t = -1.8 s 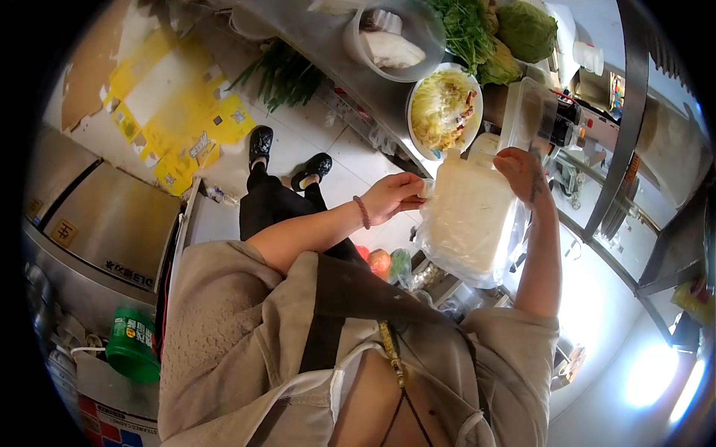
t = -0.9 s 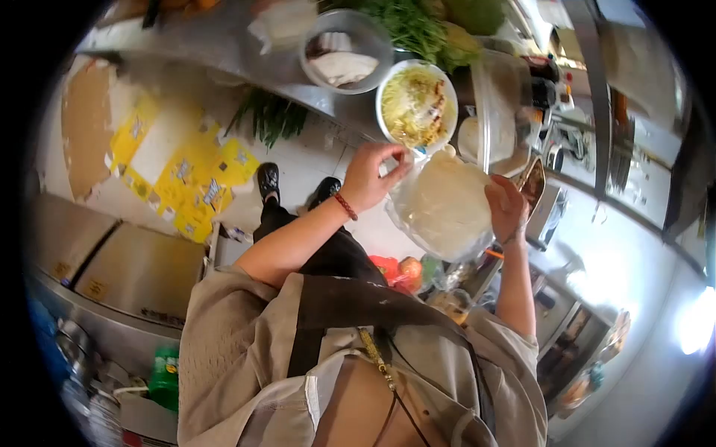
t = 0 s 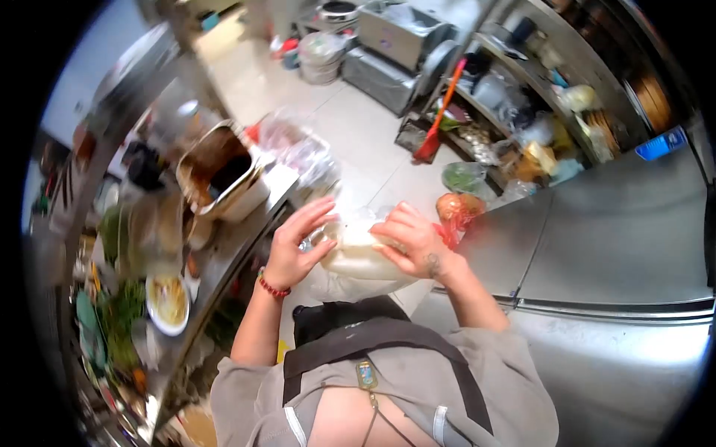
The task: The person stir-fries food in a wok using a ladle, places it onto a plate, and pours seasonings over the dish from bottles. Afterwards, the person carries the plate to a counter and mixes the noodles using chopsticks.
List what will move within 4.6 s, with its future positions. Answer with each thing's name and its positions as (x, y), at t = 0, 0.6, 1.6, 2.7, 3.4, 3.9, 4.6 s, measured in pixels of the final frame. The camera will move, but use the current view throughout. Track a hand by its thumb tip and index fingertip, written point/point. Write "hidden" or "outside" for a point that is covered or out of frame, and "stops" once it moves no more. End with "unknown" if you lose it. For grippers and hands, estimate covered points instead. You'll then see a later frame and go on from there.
translucent plastic jug in a clear bag: (360, 253) (503, 89) (500, 21) hidden hidden hidden hidden
left hand: (333, 244)/(331, 203) (385, 97)/(378, 77) (445, 121)/(430, 121) (458, 240)/(450, 233) (388, 397)/(360, 395) outside unknown
right hand: (382, 245)/(379, 231) (525, 80)/(529, 79) (509, 8)/(520, 11) (462, 125)/(456, 131) (307, 241)/(314, 248) (284, 331)/(287, 327) (191, 307)/(189, 310)

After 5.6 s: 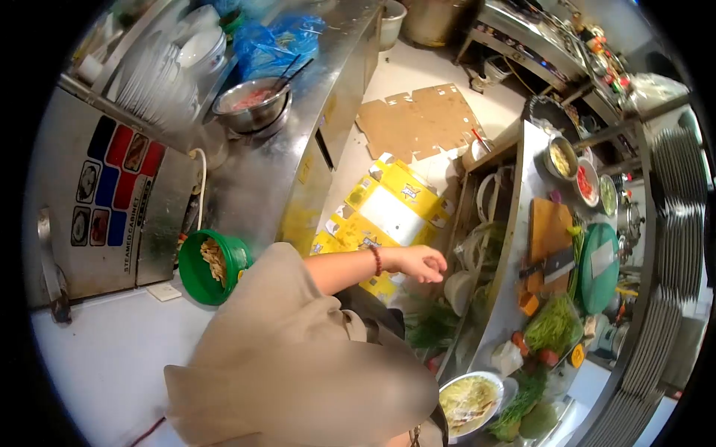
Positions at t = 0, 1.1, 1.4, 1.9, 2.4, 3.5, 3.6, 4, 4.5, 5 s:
white bowl of shredded cabbage with seasonings: (468, 403) (407, 72) (360, 61) (389, 27) (412, 12) outside outside outside outside outside
steel bowl of minced meat with chopsticks: (252, 104) (240, 141) (231, 176) stops
beige cleaning cloth: hidden (244, 103) (244, 103) (245, 101) (268, 92) outside outside (306, 17) outside outside
left hand: (441, 272)/(443, 264) (267, 175)/(258, 173) (299, 164)/(289, 164) (267, 84)/(233, 94) (271, 87)/(255, 85) outside outside (316, 10)/(303, 8) outside outside
right hand: (452, 388)/(456, 381) (425, 86)/(421, 82) (384, 62)/(377, 64) (410, 21)/(404, 23) (432, 11)/(427, 13) outside outside outside outside outside

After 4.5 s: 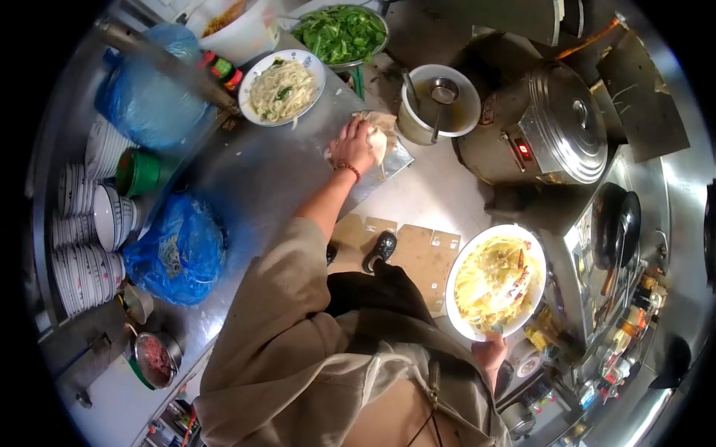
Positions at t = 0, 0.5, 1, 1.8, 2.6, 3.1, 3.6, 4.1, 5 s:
white bowl of shredded cabbage with seasonings: (496, 282) (495, 261) (339, 211) (257, 211) stops
beige cleaning cloth: (369, 139) (409, 148) (216, 305) (179, 317) stops
left hand: (367, 147)/(366, 125) (393, 155)/(392, 139) (202, 333)/(186, 306) (160, 319)/(144, 318) (339, 361)/(350, 348) (406, 336)/(406, 326) (480, 269)/(479, 267) (506, 316)/(504, 315) (467, 352)/(465, 352)
right hand: (487, 336)/(496, 312) (495, 316)/(502, 286) (358, 253)/(358, 230) (393, 299)/(395, 290) (425, 380)/(428, 371) (435, 394)/(435, 388) (458, 370)/(456, 366) (422, 382)/(420, 376) (322, 367)/(323, 365)

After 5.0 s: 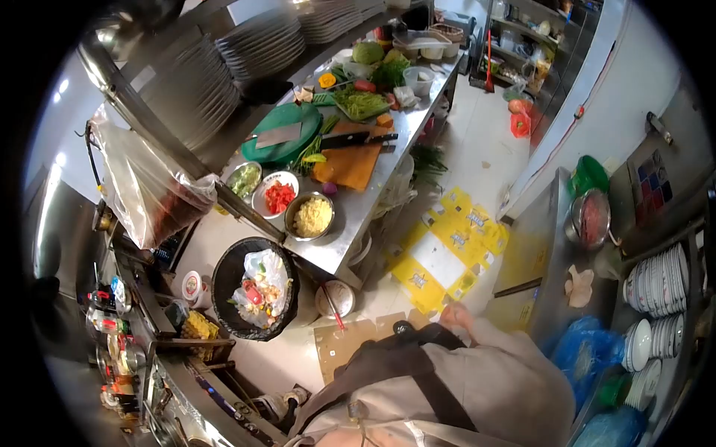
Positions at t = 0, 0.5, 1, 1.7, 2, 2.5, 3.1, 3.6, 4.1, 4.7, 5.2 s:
left hand: (313, 389)/(313, 386) (311, 386)/(312, 383) (324, 356)/(325, 353) (322, 367)/(322, 365) (324, 368)/(323, 366) (323, 368)/(324, 366) (326, 374)/(325, 373) (327, 379)/(326, 374) (349, 413)/(347, 407) (347, 415)/(345, 413) (315, 402)/(316, 398)

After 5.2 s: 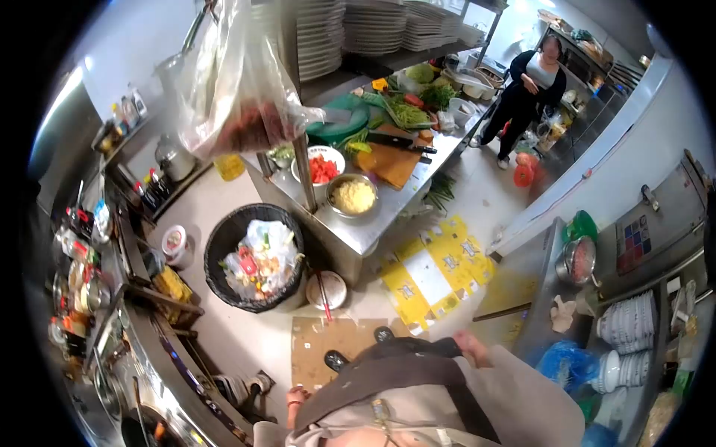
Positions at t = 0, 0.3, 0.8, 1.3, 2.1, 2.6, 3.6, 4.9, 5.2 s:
left hand: (302, 387)/(303, 383) (315, 362)/(313, 357) (312, 378)/(312, 374) (324, 382)/(323, 379) (323, 377)/(320, 372) (344, 405)/(340, 400) (352, 436)/(349, 434) (213, 412)/(213, 409) (184, 431)/(180, 420)
right hand: (450, 339)/(451, 342) (459, 359)/(463, 364) (449, 341)/(451, 345) (449, 326)/(450, 330) (635, 261)/(619, 278) (602, 231)/(587, 303) (135, 388)/(148, 403) (165, 359)/(172, 361) (129, 368)/(130, 365)

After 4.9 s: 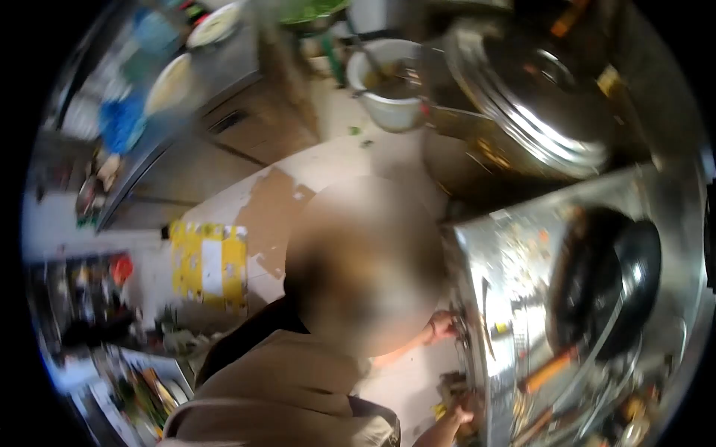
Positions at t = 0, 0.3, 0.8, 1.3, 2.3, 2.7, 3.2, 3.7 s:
long steel ladle with wooden handle: (587, 358) (587, 358) (609, 372) (602, 378) (129, 93) (132, 88) (129, 79) (124, 82)
black wok with orange handle: (621, 285) (621, 285) (626, 304) (621, 308) stops
left hand: (459, 320)/(460, 320) (495, 361)/(489, 374) (550, 428)/(551, 426) (238, 267)/(243, 260) (174, 319)/(177, 315) (183, 335)/(185, 331) stops
right hand: (480, 403)/(474, 394) outside (563, 428)/(571, 419) outside/(574, 436) (69, 150)/(77, 152) (92, 124)/(93, 127) (90, 112)/(90, 116) (88, 114)/(90, 118)

